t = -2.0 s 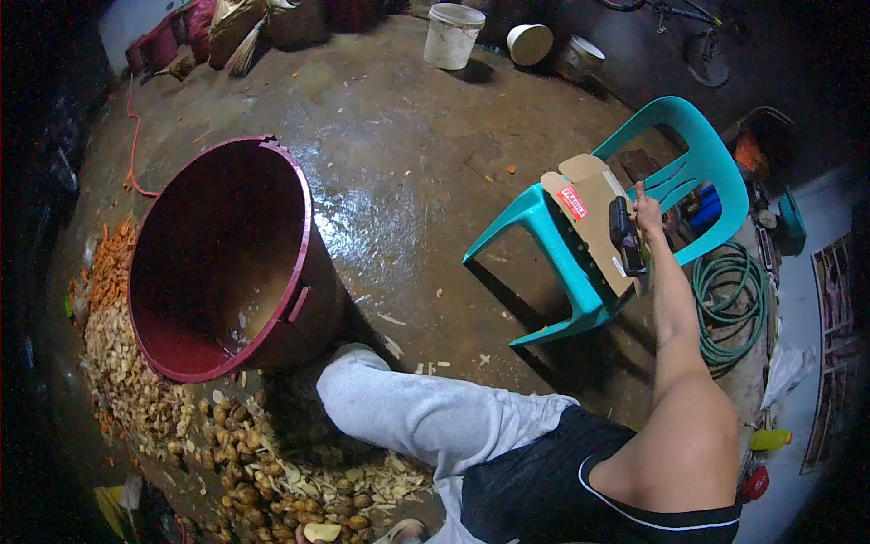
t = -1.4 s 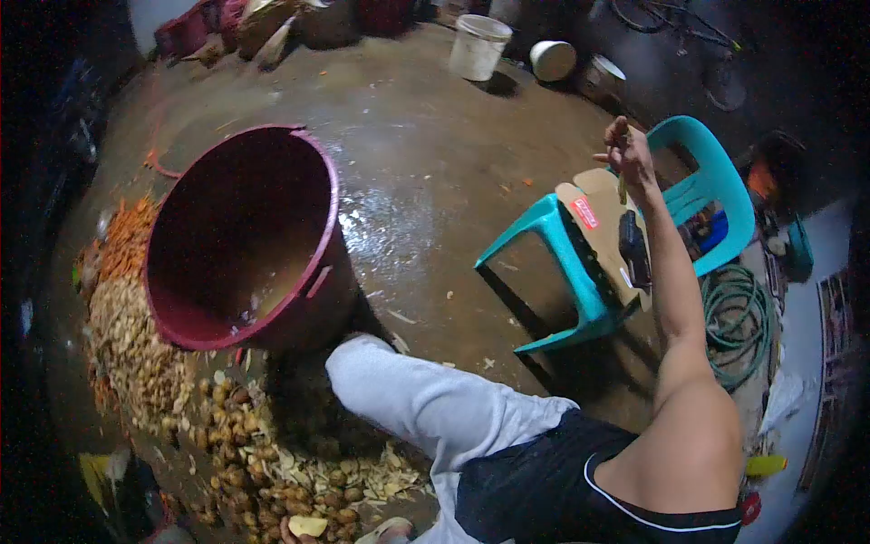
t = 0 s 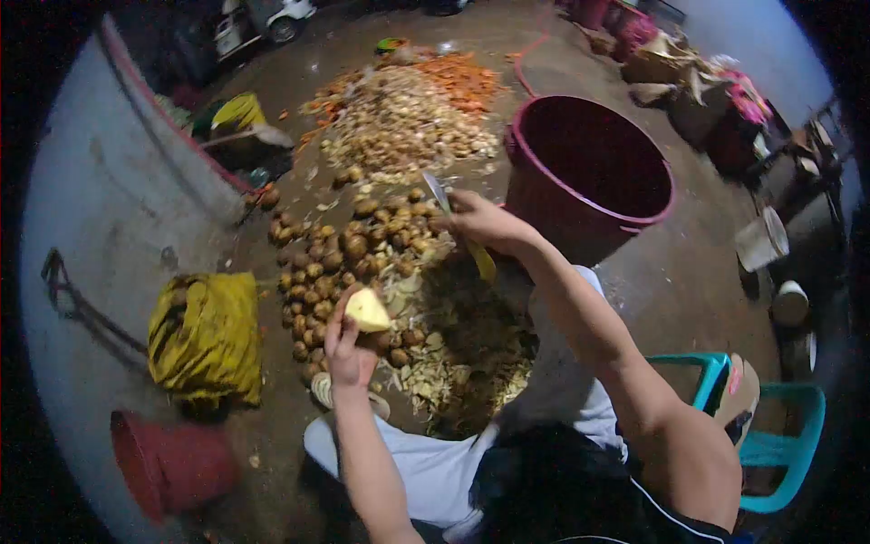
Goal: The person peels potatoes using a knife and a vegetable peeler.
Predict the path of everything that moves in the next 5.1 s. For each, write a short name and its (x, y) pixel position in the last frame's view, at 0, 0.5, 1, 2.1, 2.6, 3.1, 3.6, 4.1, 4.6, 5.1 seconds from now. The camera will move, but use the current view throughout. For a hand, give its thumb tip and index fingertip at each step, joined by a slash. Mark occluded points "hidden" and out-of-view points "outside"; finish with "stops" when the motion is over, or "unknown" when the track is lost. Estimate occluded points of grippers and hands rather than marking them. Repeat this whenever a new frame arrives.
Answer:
knife with yellow-green handle: (455, 220) (400, 283) (404, 284) (403, 286) (407, 311) (404, 291) (402, 301) (407, 311) (404, 322) (405, 293)
pale peeled potato piece: (367, 311) (386, 306) (396, 311) (394, 308) (380, 301) (403, 316) (406, 328) (406, 330) (388, 307) (399, 318)
left hand: (351, 316)/(356, 287) (367, 304)/(367, 285) (381, 310)/(387, 298) (378, 310)/(381, 289) (374, 312)/(362, 291) (387, 316)/(386, 295) (391, 325)/(393, 299) (394, 334)/(393, 302) (374, 322)/(367, 297) (380, 316)/(391, 293)
right hand: (437, 219)/(436, 208) (404, 331)/(410, 290) (408, 342)/(428, 291) (401, 341)/(421, 295) (398, 335)/(427, 307) (407, 349)/(424, 294) (417, 361)/(426, 302) (419, 365)/(433, 311) (404, 345)/(429, 309) (407, 349)/(428, 300)

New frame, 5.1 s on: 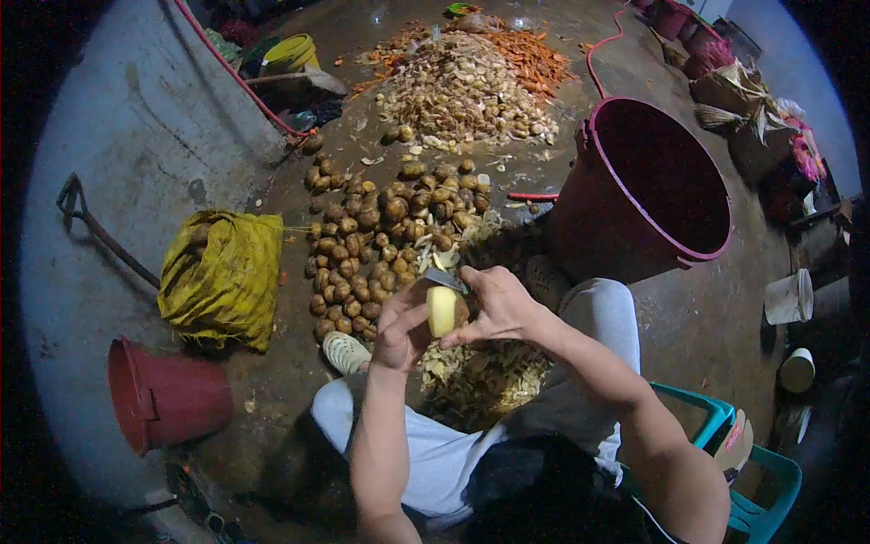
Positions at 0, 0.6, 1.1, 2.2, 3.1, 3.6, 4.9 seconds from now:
pale peeled potato piece: (444, 311) (450, 324) (441, 303) (434, 291) (449, 315) (426, 302) (410, 304)
left hand: (425, 307)/(440, 282) (431, 325)/(442, 295) (426, 307)/(429, 278) (418, 301)/(417, 273) (433, 309)/(441, 283) (409, 288)/(425, 275) (386, 286)/(427, 282)
right hand: (446, 345)/(477, 295) (451, 360)/(486, 312) (447, 331)/(483, 292) (444, 328)/(478, 296) (450, 345)/(486, 302) (442, 321)/(482, 292) (462, 277)/(471, 297)

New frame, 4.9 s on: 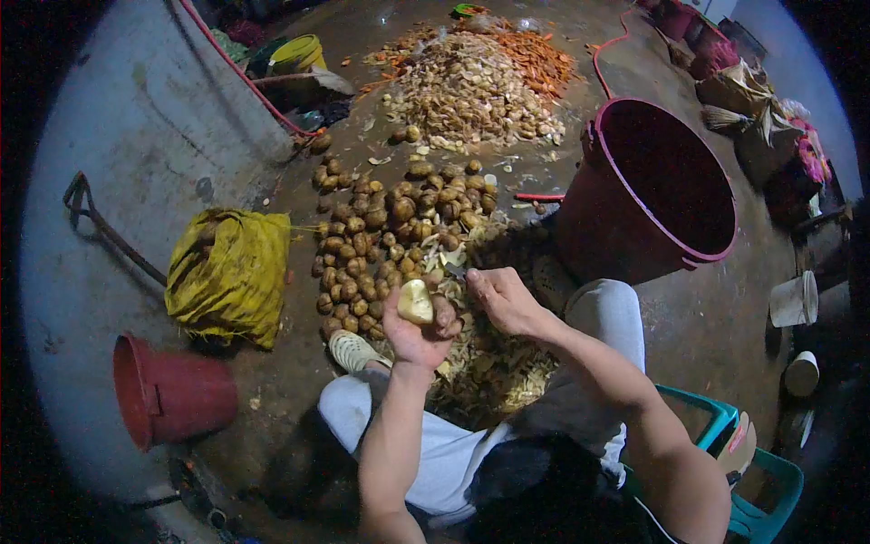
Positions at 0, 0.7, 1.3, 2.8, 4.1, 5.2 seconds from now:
knife with yellow-green handle: (459, 273) (478, 254) (693, 398) hidden hidden (482, 285)
pale peeled potato piece: (416, 302) (432, 298) (669, 172) hidden hidden hidden
left hand: (392, 284)/(433, 280) (413, 284)/(437, 289) (620, 198)/(634, 195) (680, 379)/(685, 363) (574, 284)/(560, 233) (338, 323)/(323, 309)
right hand: (468, 275)/(476, 295) (487, 257)/(498, 277) (701, 387)/(677, 400) (792, 354)/(769, 301) (835, 354)/(829, 311) (480, 298)/(480, 289)

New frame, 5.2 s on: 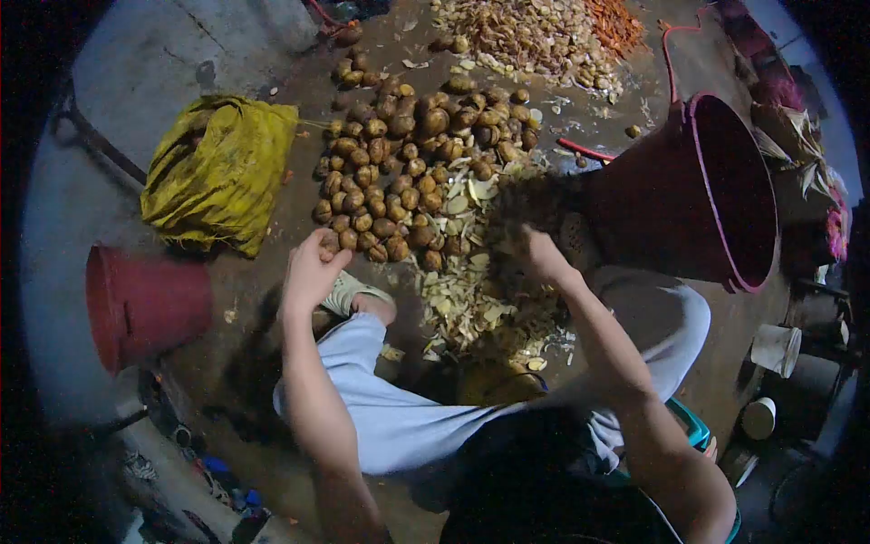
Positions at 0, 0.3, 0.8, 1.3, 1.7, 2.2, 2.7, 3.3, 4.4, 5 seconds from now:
left hand: (349, 253)/(330, 231) (344, 269)/(328, 245) (329, 265)/(312, 239) (325, 274)/(308, 244) (328, 274)/(313, 241) (328, 274)/(314, 240) (329, 271)/(311, 240) stops
right hand: (517, 248)/(518, 237) (532, 295)/(534, 288) (427, 343)/(423, 340) (406, 339)/(401, 338) (402, 335)/(395, 331) (406, 336)/(399, 331) (402, 332)/(395, 326) (404, 330)/(397, 326) (400, 328)/(397, 322) (402, 322)/(391, 318)

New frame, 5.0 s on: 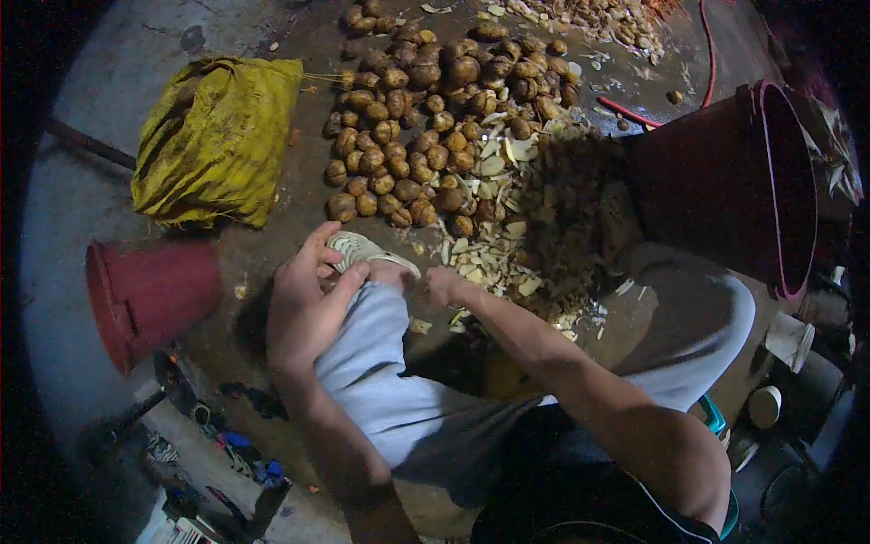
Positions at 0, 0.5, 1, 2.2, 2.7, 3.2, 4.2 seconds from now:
knife with yellow-green handle: hidden hidden (542, 237) (570, 213) (646, 267) (683, 243) (678, 211)
left hand: (358, 268)/(331, 228) (361, 269)/(334, 227) (363, 272)/(341, 232) (462, 235)/(444, 194) (498, 234)/(484, 207) (548, 169)/(524, 135) (535, 147)/(516, 117)
right hand: (430, 298)/(418, 293) (427, 298)/(422, 294) (536, 243)/(538, 230) (568, 225)/(569, 210) (669, 282)/(660, 264) (705, 248)/(695, 232) (709, 227)/(691, 194)

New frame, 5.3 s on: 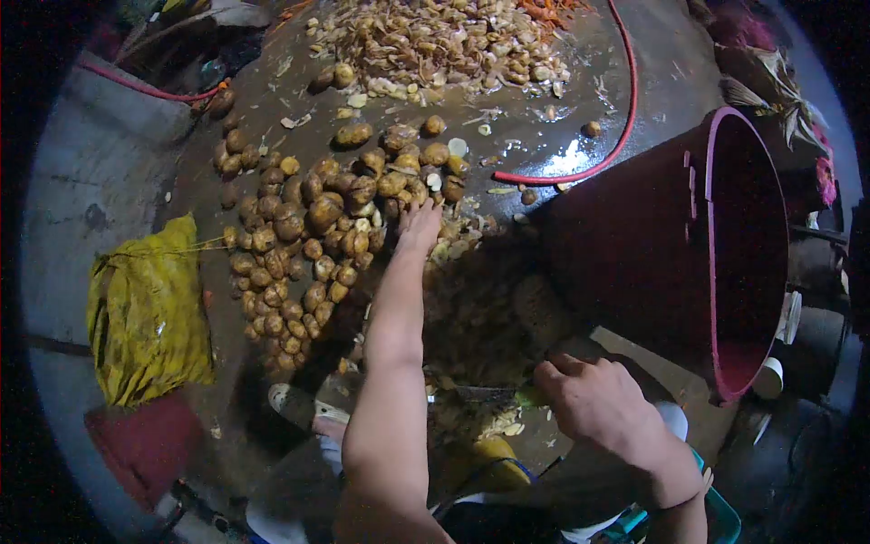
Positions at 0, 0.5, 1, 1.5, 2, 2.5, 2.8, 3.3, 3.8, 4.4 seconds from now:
knife with yellow-green handle: (517, 396) (503, 412) (462, 524) (458, 542) (486, 494) (458, 531) (465, 480) (467, 536) (467, 514) (463, 538)
large brown potato: (417, 194) (421, 305) (449, 515) outside outside (420, 529) outside outside outside outside
left hand: (435, 224)/(439, 211) (439, 326)/(415, 282) (457, 531)/(437, 511) outside/(428, 539) outside (427, 542)/(390, 520) outside outside outside outside
right hand: (563, 397)/(549, 374) (550, 422)/(541, 394) (506, 514)/(500, 505) (488, 540)/(481, 533) (508, 502)/(492, 488) (467, 536)/(465, 527) (485, 489)/(479, 479) (467, 542)/(469, 531) (463, 522)/(467, 512) (463, 542)/(467, 534)

